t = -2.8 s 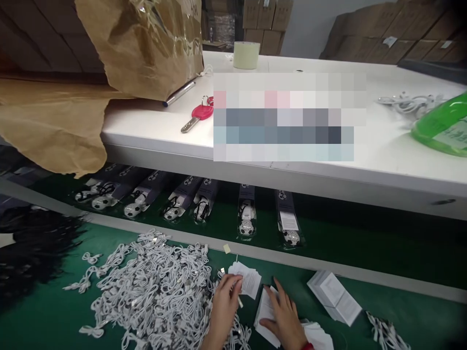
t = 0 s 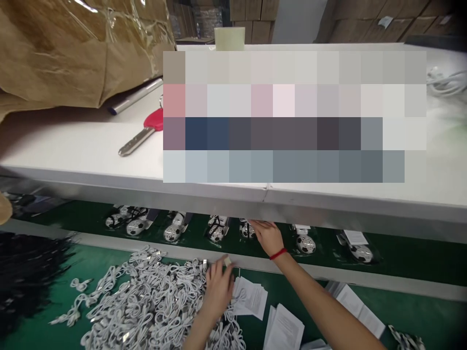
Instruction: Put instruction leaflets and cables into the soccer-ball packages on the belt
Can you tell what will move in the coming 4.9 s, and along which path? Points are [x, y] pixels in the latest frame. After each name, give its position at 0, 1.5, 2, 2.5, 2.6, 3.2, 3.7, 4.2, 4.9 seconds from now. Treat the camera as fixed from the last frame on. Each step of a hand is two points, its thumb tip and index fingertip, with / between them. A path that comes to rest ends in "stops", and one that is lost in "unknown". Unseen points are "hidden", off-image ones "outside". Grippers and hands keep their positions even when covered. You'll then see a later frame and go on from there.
white instruction leaflet: [252, 223] [275, 229] stops
white instruction leaflet: [286, 330] [284, 333] [282, 329] [260, 229] [262, 229] [281, 231] stops
white instruction leaflet: hidden hidden hidden [286, 323] [286, 323] [286, 323] [274, 250] [251, 230] [269, 228]
coiled white cable: hidden [206, 287] [209, 231] [222, 227] [222, 227] [222, 227] [222, 227] hidden hidden
coiled white cable: hidden hidden hidden hidden hidden [221, 296] [211, 264] [207, 236] [227, 229]
left hand: [225, 275]/[233, 264] [209, 282]/[208, 285] [208, 229]/[211, 228] [226, 255]/[229, 244] [233, 278]/[237, 265] [231, 299]/[236, 297] [209, 265]/[211, 262] [210, 236]/[208, 232] [213, 252]/[205, 241]
right hand: [257, 228]/[250, 224] [292, 310]/[295, 306] [296, 306]/[300, 316] [273, 241]/[266, 234] [268, 234]/[263, 228] [293, 312]/[298, 296] [285, 264]/[281, 256] [254, 243]/[247, 240] [286, 324]/[289, 304]

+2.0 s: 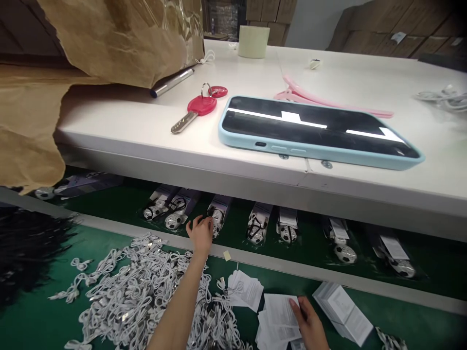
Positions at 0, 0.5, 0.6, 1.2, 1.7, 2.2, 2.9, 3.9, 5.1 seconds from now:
white instruction leaflet: [282, 315] [271, 219] [271, 221] [293, 221] stops
white instruction leaflet: hidden [281, 314] [281, 314] [281, 314] [275, 245] [253, 225] [270, 225] stops
white instruction leaflet: hidden hidden hidden hidden hidden hidden [275, 325] [279, 310] [273, 221]
coiled white cable: [212, 223] [225, 220] [225, 220] [225, 220] [225, 220] hidden hidden hidden hidden
coiled white cable: hidden hidden hidden [219, 284] [213, 253] [210, 227] [229, 222] [229, 222] hidden
coiled white cable: hidden hidden hidden hidden hidden hidden [208, 243] [225, 216] [225, 216]
left hand: [211, 220]/[213, 219] [227, 247]/[230, 236] [232, 269]/[237, 258] [229, 288]/[234, 288] [211, 254]/[213, 251] [213, 227]/[210, 224] [215, 243]/[207, 232] [227, 260]/[232, 251] [254, 286]/[257, 283]
right hand: [291, 300]/[293, 310] [273, 237]/[267, 230] [269, 230]/[264, 225] [286, 307]/[292, 292] [285, 259]/[281, 252] [254, 238]/[248, 235] [279, 317]/[282, 299] [290, 307]/[292, 310] [275, 234]/[270, 232]

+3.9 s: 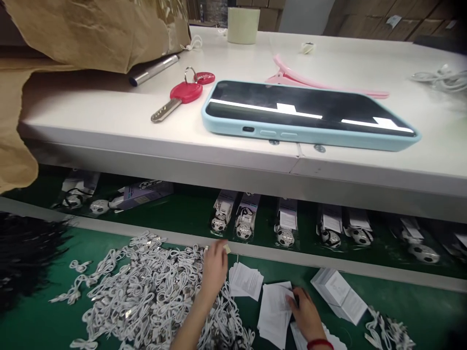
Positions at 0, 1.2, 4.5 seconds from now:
white instruction leaflet: [279, 297] [270, 214] hidden
left hand: [227, 254]/[231, 245] [254, 277]/[256, 274] [213, 335]/[226, 315]
right hand: [289, 294]/[291, 297] [273, 226]/[268, 224] [256, 299]/[260, 268]

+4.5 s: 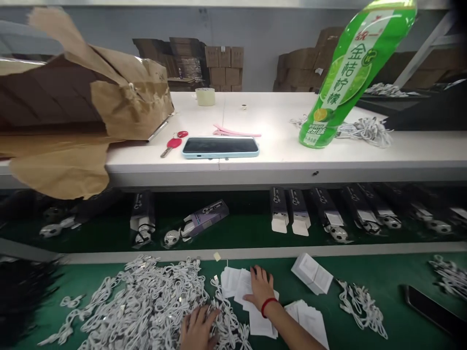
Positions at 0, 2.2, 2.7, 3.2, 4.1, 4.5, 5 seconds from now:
dark soccer-ball package: [197, 223] [207, 220] [212, 217] [222, 215] [218, 201] stops
dark soccer-ball package with black cord: [143, 220] [143, 220] [143, 220] [143, 220] [185, 215] [194, 211] [195, 212]
white instruction leaflet: hidden hidden hidden hidden [242, 273] [257, 271] [243, 265]
left hand: [210, 335]/[221, 317] [202, 252]/[203, 241] [217, 249]/[216, 240] [231, 239]/[233, 233] [226, 226]/[228, 224] [221, 222]/[222, 223] [214, 229]/[218, 229]
right hand: [248, 299]/[249, 270] [211, 234]/[215, 232] unknown

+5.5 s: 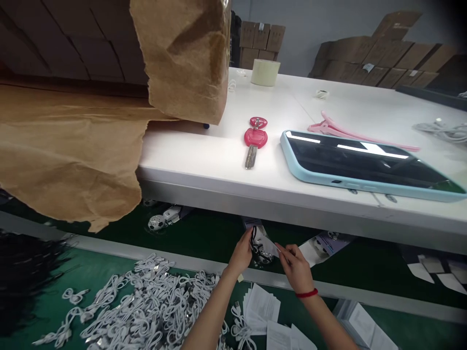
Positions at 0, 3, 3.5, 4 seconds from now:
dark soccer-ball package with black cord: [259, 243] hidden hidden [231, 237]

